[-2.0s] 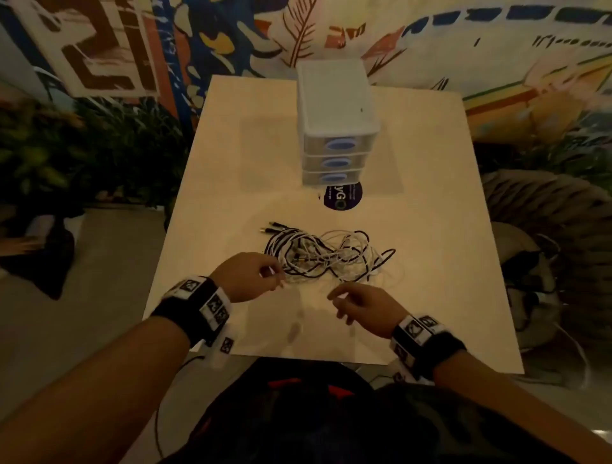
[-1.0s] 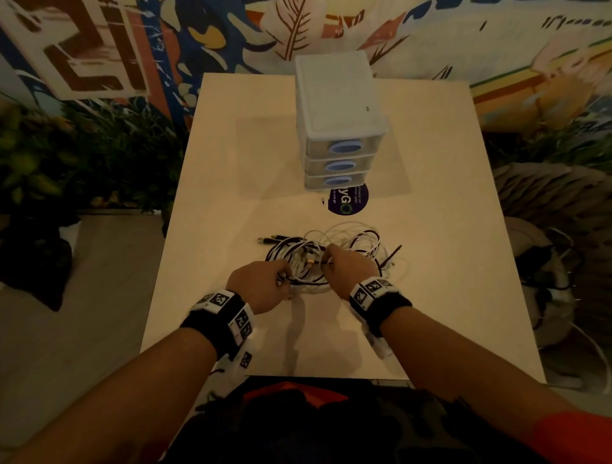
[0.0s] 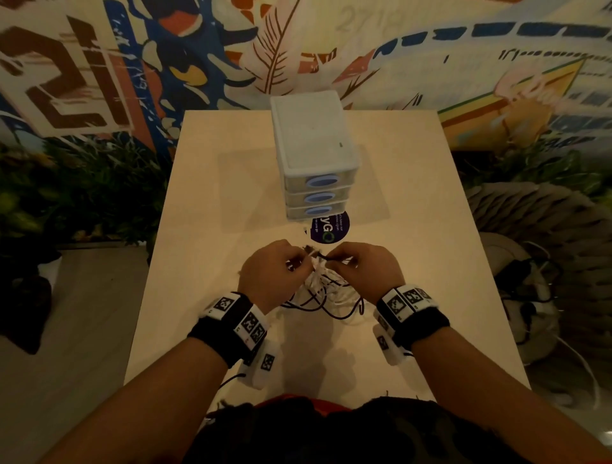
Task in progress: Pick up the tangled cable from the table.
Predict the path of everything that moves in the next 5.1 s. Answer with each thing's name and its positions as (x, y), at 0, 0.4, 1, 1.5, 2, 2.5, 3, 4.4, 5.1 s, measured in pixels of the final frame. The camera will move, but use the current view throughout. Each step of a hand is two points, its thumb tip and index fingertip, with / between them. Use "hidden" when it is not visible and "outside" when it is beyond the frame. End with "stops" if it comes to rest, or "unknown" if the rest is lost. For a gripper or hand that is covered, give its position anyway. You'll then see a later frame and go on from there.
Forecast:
tangled black and white cables: (321, 285) (322, 273) (330, 262) (320, 264) (309, 287) (311, 282) (311, 272) (318, 267) (315, 271)
left hand: (309, 256)/(305, 266) (291, 252)/(283, 262) (317, 244)/(324, 221) (327, 222)/(326, 220) (333, 249)/(336, 246) (326, 230)/(339, 236) (308, 224)/(324, 228) (312, 259)/(312, 230) (321, 250)/(319, 242)
right hand: (328, 261)/(328, 258) (365, 216)/(368, 216) (375, 209)/(374, 207) (374, 242)/(379, 243) (356, 250)/(356, 252) (334, 260)/(331, 246) (362, 244)/(349, 242) (347, 220)/(339, 223) (320, 247)/(326, 246)

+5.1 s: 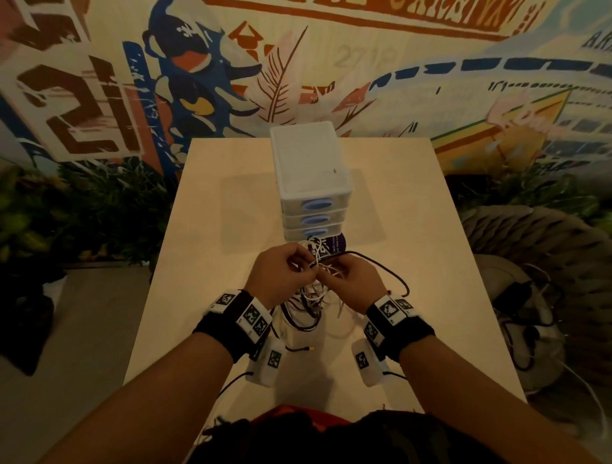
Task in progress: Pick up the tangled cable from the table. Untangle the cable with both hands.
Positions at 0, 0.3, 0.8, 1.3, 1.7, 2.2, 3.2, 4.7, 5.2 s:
tangled black and white cables: (309, 292) (306, 290) (309, 279) (306, 277) (305, 282) (304, 290) (295, 294) (316, 280) (316, 282)
left hand: (315, 271)/(313, 263) (306, 260)/(305, 251) (305, 254)/(300, 251) (293, 243)/(289, 245) (295, 264)/(286, 263) (338, 254)/(327, 227) (293, 265)/(276, 255) (320, 283)/(312, 263) (316, 264)/(315, 263)
right hand: (314, 268)/(321, 267) (316, 253)/(312, 247) (337, 237)/(332, 247) (335, 262)/(344, 247) (352, 227)/(359, 243) (324, 224)/(325, 223) (345, 218)/(338, 221) (337, 240)/(330, 247) (338, 243)/(329, 249)

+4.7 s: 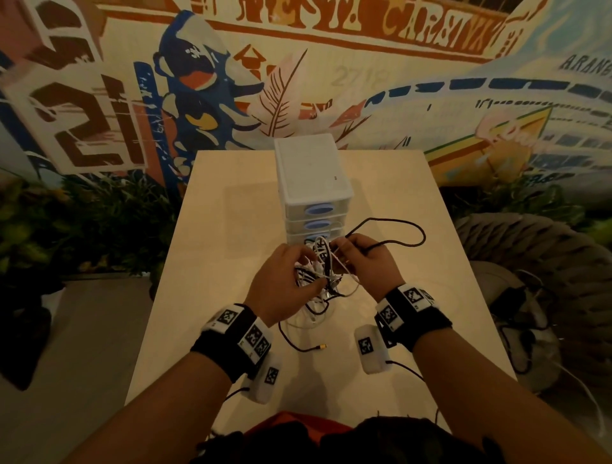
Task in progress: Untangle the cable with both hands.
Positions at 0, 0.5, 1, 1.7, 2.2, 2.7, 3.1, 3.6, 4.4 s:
tangled black and white cables: (321, 277) (321, 279) (315, 277) (307, 287) (314, 278) (311, 289) (305, 294) (304, 287) (305, 299)
left hand: (325, 280)/(317, 261) (321, 262)/(320, 262) (308, 260)/(310, 259) (299, 261)/(302, 266) (307, 269)/(294, 275) (310, 257)/(318, 267) (313, 243)/(315, 264) (293, 232)/(287, 256) (298, 221)/(295, 224)
right hand: (340, 240)/(333, 247) (341, 242)/(333, 248) (383, 276)/(387, 270) (306, 265)/(312, 259) (332, 252)/(341, 257) (319, 258)/(321, 252) (313, 258)/(310, 255) (324, 259)/(333, 269) (316, 271)/(324, 270)

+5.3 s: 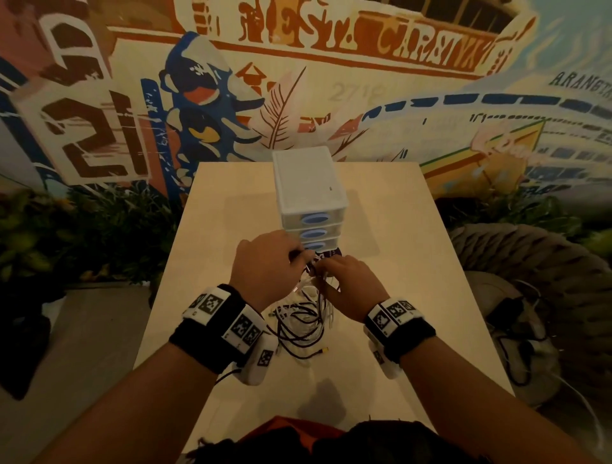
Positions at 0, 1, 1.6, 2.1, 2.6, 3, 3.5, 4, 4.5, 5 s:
tangled black and white cables: (304, 314) (303, 303) (308, 289) (315, 291) (315, 290) (309, 279) (314, 286) (312, 283) (311, 293) (317, 297)
left hand: (311, 248)/(298, 261) (278, 198)/(290, 210) (301, 300)/(308, 265) (317, 281)/(317, 282) (318, 255)/(322, 260) (297, 236)/(297, 243) (280, 239)/(281, 250) (297, 242)/(302, 254) (267, 240)/(272, 251) (305, 268)/(306, 241)
right hand: (314, 279)/(313, 276) (285, 319)/(286, 318) (334, 250)/(325, 255) (336, 239)/(329, 239) (321, 269)/(326, 268) (323, 281)/(329, 276) (352, 303)/(339, 302) (283, 294)/(292, 279) (347, 277)/(334, 269) (352, 254)/(340, 254)

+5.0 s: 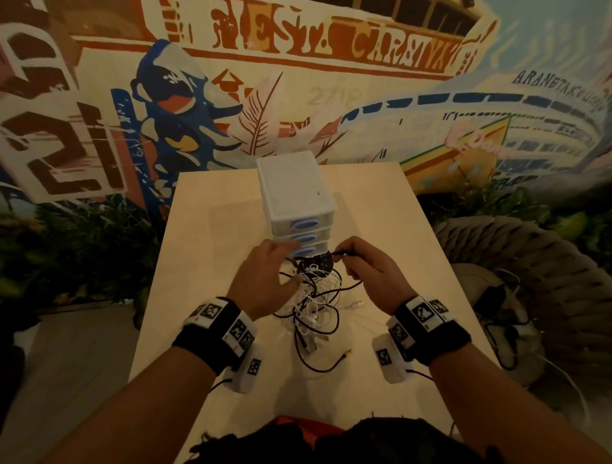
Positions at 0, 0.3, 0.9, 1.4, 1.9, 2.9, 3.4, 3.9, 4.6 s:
left hand: (300, 275)/(299, 247) (305, 238)/(309, 240) (286, 211)/(295, 220) (328, 232)/(325, 237) (328, 274)/(329, 253) (309, 275)/(305, 283) (315, 282)/(314, 281) (317, 294)/(322, 290) (301, 239)/(313, 245)
right hand: (347, 258)/(335, 259) (339, 251)/(330, 251) (346, 263)/(346, 270) (313, 285)/(332, 264) (332, 243)/(329, 248) (336, 280)/(341, 281) (308, 265)/(305, 267) (319, 265)/(322, 269) (328, 255)/(339, 270)

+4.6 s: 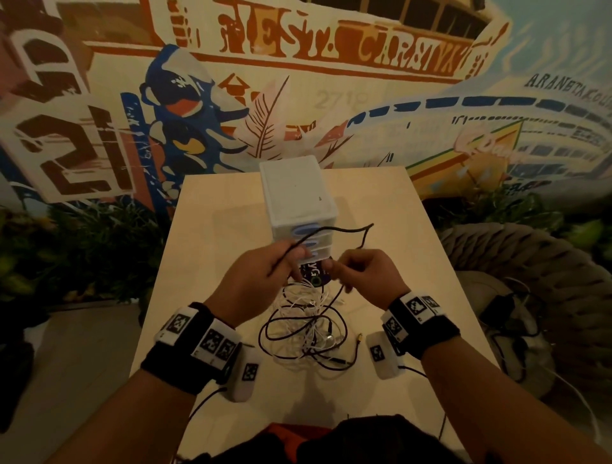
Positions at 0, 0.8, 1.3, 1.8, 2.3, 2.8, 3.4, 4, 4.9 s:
tangled black and white cables: (307, 323) (325, 317) (318, 318) (321, 318) (321, 311) (313, 311) (311, 311) (311, 317) (315, 316)
left hand: (298, 247)/(310, 254) (349, 345)/(348, 328) (307, 292)/(313, 290) (314, 300)/(313, 302) (306, 283)/(309, 291) (304, 276)/(311, 282) (309, 270)/(315, 277) (316, 293)/(309, 264) (303, 278)/(309, 274)
right hand: (326, 263)/(338, 279) (358, 246)/(345, 264) (358, 255)/(347, 270) (350, 259)/(345, 264) (360, 265)/(369, 258) (324, 289)/(320, 289) (319, 291)/(316, 277) (313, 298)/(320, 277) (329, 297)/(323, 284)

